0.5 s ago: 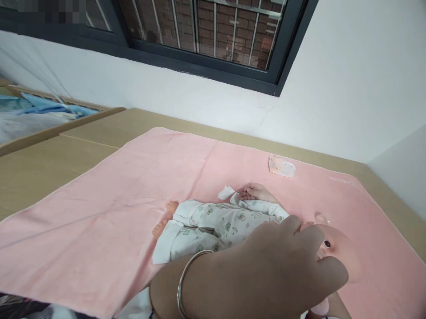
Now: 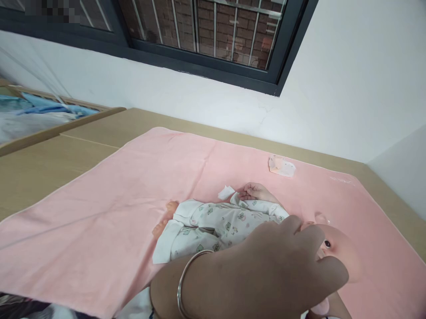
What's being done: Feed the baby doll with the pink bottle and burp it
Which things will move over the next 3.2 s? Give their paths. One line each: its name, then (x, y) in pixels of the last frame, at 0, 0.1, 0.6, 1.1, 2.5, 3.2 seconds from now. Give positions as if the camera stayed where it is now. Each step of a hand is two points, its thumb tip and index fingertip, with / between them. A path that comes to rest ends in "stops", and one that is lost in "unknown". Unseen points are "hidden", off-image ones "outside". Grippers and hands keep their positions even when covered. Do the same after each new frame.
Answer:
left hand: (313, 272)/(324, 268) (312, 272)/(323, 269) (315, 276)/(312, 275) (315, 272)/(312, 269) (310, 271)/(320, 267) (305, 273)/(321, 268)

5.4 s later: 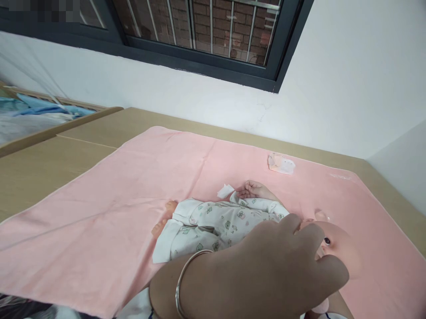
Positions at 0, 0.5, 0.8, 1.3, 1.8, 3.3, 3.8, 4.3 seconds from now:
left hand: (305, 267)/(322, 261) (311, 270)/(323, 267) (308, 271)/(321, 267) (305, 269)/(319, 264) (307, 272)/(321, 264) (315, 273)/(323, 262) (315, 273)/(313, 270) (309, 270)/(317, 268)

